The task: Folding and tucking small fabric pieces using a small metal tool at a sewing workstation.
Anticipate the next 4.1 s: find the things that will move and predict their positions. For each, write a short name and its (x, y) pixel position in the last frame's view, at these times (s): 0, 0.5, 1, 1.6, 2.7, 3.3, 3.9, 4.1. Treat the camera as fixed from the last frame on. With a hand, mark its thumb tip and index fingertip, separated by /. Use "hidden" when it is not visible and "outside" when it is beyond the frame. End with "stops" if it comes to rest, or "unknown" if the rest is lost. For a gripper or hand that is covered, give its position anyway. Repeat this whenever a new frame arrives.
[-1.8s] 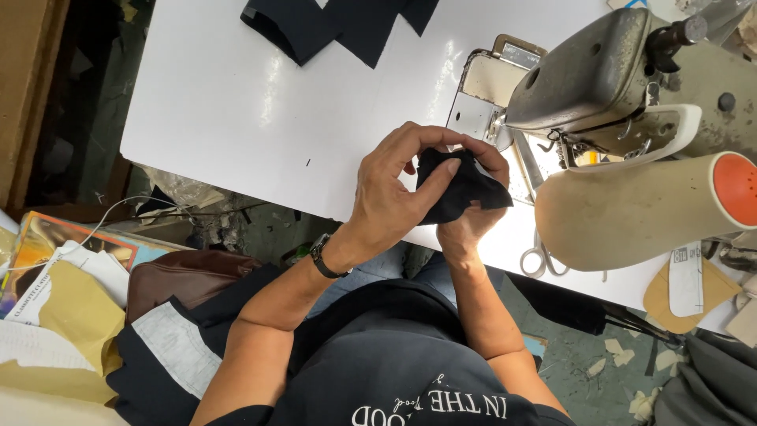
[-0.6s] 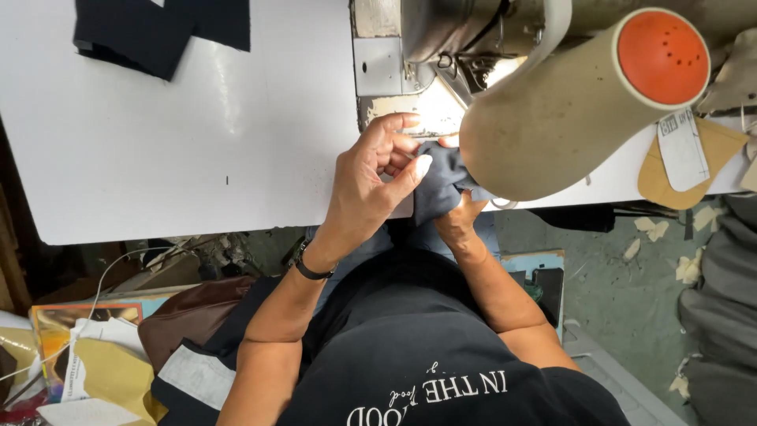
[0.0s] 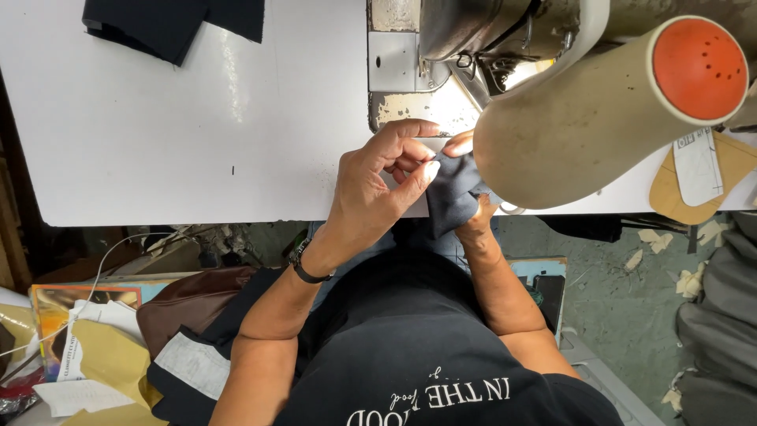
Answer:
small black fabric piece: (453, 192) (454, 199) (457, 194) (461, 190) (450, 183) (447, 183) (448, 174) (444, 171)
left hand: (430, 168)/(436, 131) (437, 173)/(438, 134) (439, 170)/(432, 140) (447, 175)/(433, 148) (423, 164)/(422, 149) (422, 175)/(417, 159) (430, 177)/(419, 158) (435, 183)/(428, 174)
right hand: (491, 180)/(497, 163) (492, 181)/(496, 164) (490, 185)/(490, 170) (485, 186)/(484, 171) (468, 181)/(463, 168) (418, 167)/(412, 153) (429, 165)/(437, 148) (422, 167)/(440, 142)

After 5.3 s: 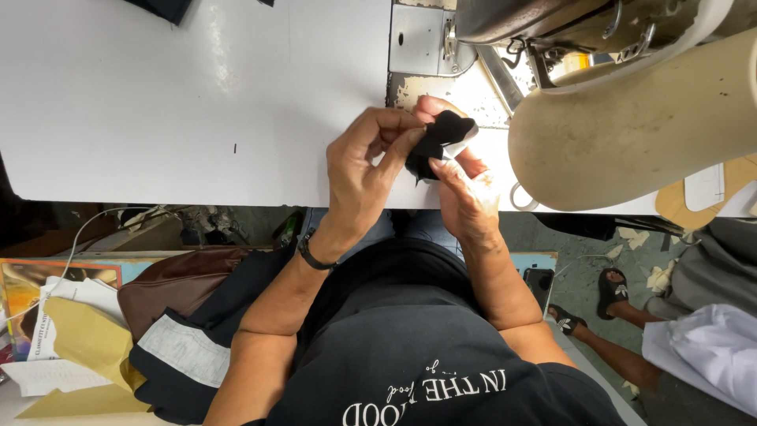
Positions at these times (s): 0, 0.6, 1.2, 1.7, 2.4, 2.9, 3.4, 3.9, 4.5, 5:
small black fabric piece: (440, 140) (455, 129) (442, 146) (429, 115) (436, 120) (425, 128) (420, 146) (400, 125) (407, 140) (399, 128)
left hand: (421, 130)/(422, 121) (413, 137)/(413, 137) (414, 132)/(413, 129) (406, 137)/(409, 133) (402, 147)/(405, 145) (400, 136)/(412, 123) (403, 144)/(415, 143) (396, 137)/(399, 135) (397, 129)/(392, 135) (391, 132)/(384, 136)
right hand: (421, 147)/(435, 109) (440, 141)/(455, 109) (426, 169)/(424, 132) (432, 138)/(441, 124) (447, 136)/(442, 132) (440, 140)/(440, 134) (435, 138)/(437, 127) (417, 144)/(410, 142) (428, 157)/(425, 159) (429, 147)/(425, 141)

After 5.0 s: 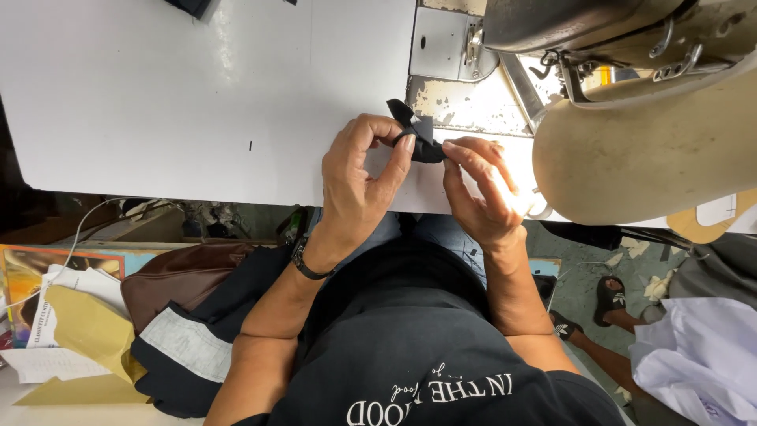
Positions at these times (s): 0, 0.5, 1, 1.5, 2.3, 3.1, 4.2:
small black fabric piece: (418, 135) (421, 150) (416, 155) (407, 138) (419, 151) (419, 142) (425, 188)
left hand: (410, 138)/(402, 142) (416, 159)/(397, 161) (415, 164)/(397, 149) (408, 148)/(388, 141) (419, 170)/(403, 153) (411, 149)/(411, 137) (428, 161)/(425, 149)
right hand: (446, 155)/(443, 149) (447, 163)/(447, 160) (442, 159)/(442, 156) (445, 155)/(434, 155) (451, 164)/(450, 166) (438, 176)/(432, 171) (438, 193)/(454, 177)

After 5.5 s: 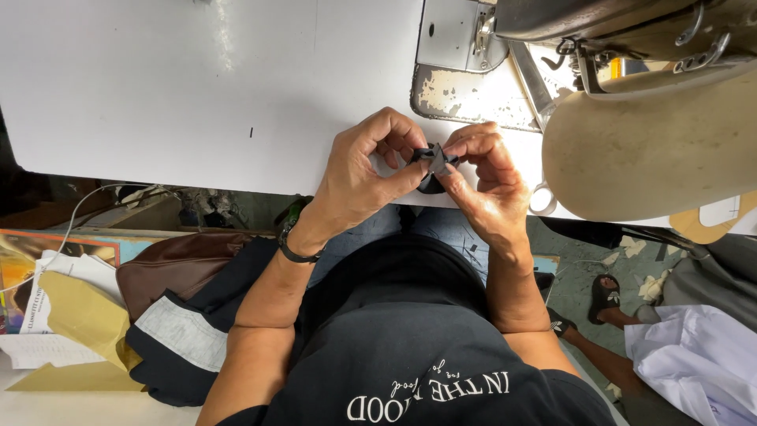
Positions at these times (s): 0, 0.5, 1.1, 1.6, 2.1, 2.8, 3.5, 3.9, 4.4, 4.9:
small black fabric piece: (433, 167) (435, 159) (418, 163) (419, 174) (428, 156) (433, 172) (422, 175) (434, 168) (431, 170) (428, 173)
left hand: (426, 166)/(421, 148) (424, 166)/(425, 157) (405, 150)/(426, 127) (423, 150)/(417, 136) (416, 156)/(422, 116) (412, 146)/(414, 147) (430, 155)/(429, 138) (441, 174)/(433, 128) (443, 160)/(442, 142) (443, 165)/(443, 145)
right hand: (434, 167)/(448, 152) (443, 165)/(455, 164) (418, 185)/(431, 188) (444, 180)/(452, 157) (447, 149)/(456, 146) (456, 158)/(464, 153) (421, 177)/(440, 149) (439, 166)/(454, 158) (440, 162)/(458, 151) (447, 165)/(452, 157)

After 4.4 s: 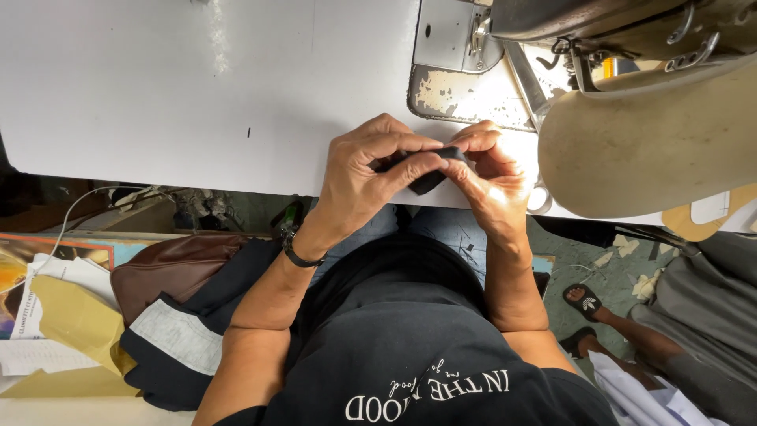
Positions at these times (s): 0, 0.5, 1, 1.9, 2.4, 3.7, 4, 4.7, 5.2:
small black fabric piece: (428, 169) (425, 172) (412, 165) (411, 146) (396, 120) (432, 166) (438, 168) (422, 146) (435, 152)
left hand: (440, 159)/(439, 141) (440, 163)/(440, 143) (410, 129)/(405, 114) (417, 107)/(415, 92) (363, 74)/(356, 54) (443, 143)/(439, 119) (451, 144)/(449, 125) (419, 100)/(429, 94) (433, 113)/(439, 106)
right hand: (437, 161)/(454, 150) (444, 164)/(449, 156) (556, 143)/(571, 147) (636, 155)/(695, 131) (638, 228)/(639, 230) (488, 186)/(501, 184) stops

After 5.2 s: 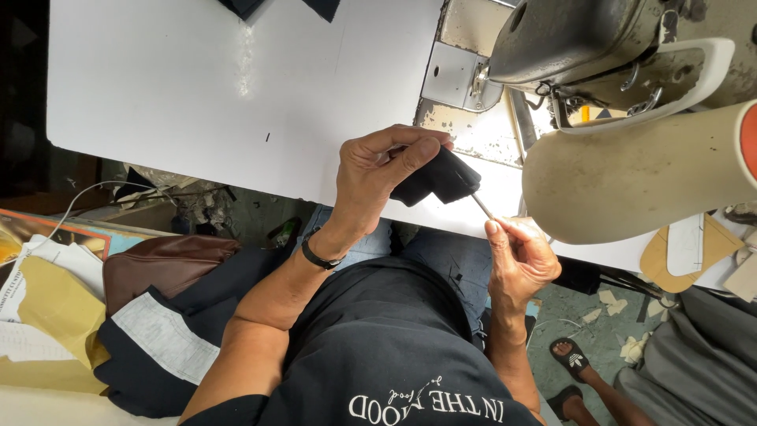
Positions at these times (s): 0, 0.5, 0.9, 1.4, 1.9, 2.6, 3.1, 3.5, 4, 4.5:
small black fabric piece: (438, 176) (441, 175) (445, 178) (442, 185) (440, 198) (444, 202) (424, 183) (398, 172) (409, 154) (425, 162)
thin metal tool: (483, 207) (480, 207) (467, 213) (466, 217) (466, 224) (452, 226) (444, 206) stops
left hand: (439, 143)/(445, 138) (447, 151)/(450, 139) (456, 162)/(454, 147) (459, 171)/(456, 149) (459, 179)/(458, 162) (460, 183)/(453, 171) (437, 163)/(430, 146) (368, 148)/(396, 123) (393, 162)/(393, 124) (417, 160)/(418, 138)
right hand: (486, 221)/(498, 219) (484, 219)/(494, 218) (466, 229)/(472, 216) (462, 229)/(469, 216) (460, 230)/(467, 221) (447, 235)/(453, 222) (443, 224)/(451, 210) stops

